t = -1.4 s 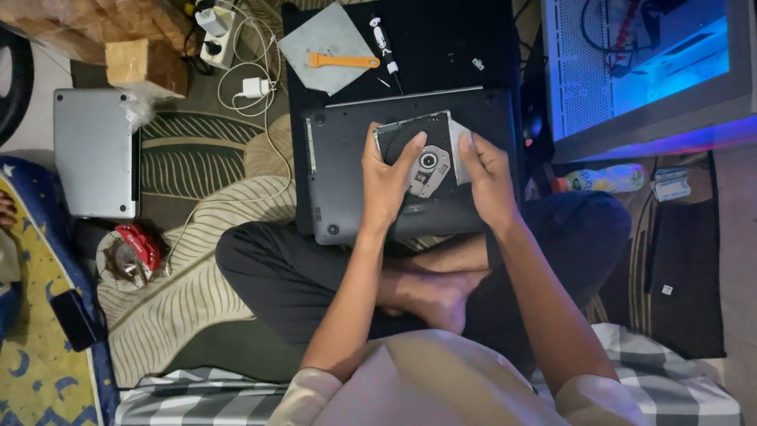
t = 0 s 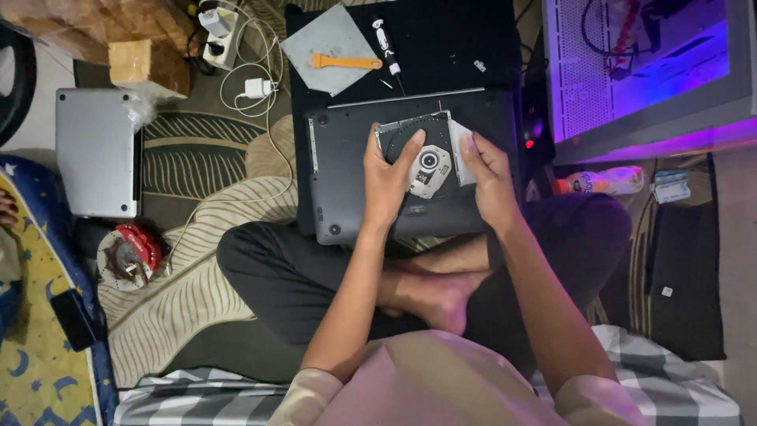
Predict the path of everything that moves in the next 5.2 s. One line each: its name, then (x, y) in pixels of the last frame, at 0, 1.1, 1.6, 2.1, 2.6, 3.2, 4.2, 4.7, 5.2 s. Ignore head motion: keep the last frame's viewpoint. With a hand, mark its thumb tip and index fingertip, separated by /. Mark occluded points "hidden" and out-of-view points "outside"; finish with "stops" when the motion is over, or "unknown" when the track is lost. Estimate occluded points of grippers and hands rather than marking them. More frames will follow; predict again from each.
laptop optical disc drive: (423, 155) (424, 154) (410, 135) (409, 135) (422, 133) (424, 131) (419, 125) (424, 126) (426, 130)
left hand: (435, 127)/(390, 113) (429, 129)/(412, 133) (375, 123)/(387, 114) (371, 128)/(389, 112) (410, 135)/(402, 115) (375, 126)/(402, 125) (338, 131)/(363, 105) (333, 132)/(360, 105) (343, 139)/(350, 121)
right hand: (459, 134)/(443, 135) (461, 134)/(446, 155) (443, 145)/(456, 114) (444, 140)/(465, 125) (445, 147)/(451, 131) (453, 142)/(456, 133) (492, 126)/(492, 115) (511, 129)/(510, 108) (521, 133)/(516, 117)

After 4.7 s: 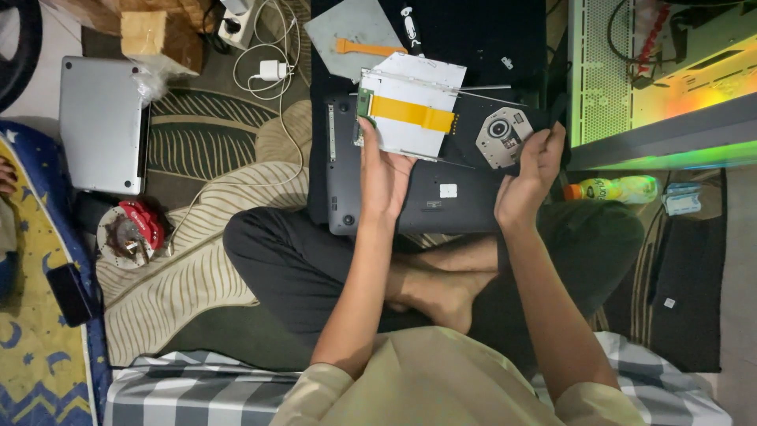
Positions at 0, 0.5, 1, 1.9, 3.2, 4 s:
laptop optical disc drive: (450, 121) (450, 126) (432, 161) (407, 153) (405, 163) (424, 164)
left hand: (356, 120)/(385, 95) (365, 129)/(372, 111) (380, 133)/(376, 122) (371, 136)/(366, 122) (382, 146)/(367, 128) (397, 149)/(383, 117)
right hand: (539, 130)/(539, 108) (547, 135)/(542, 118) (519, 134)/(524, 104) (451, 127)/(453, 85) (398, 135)/(389, 113) (445, 143)/(437, 134)

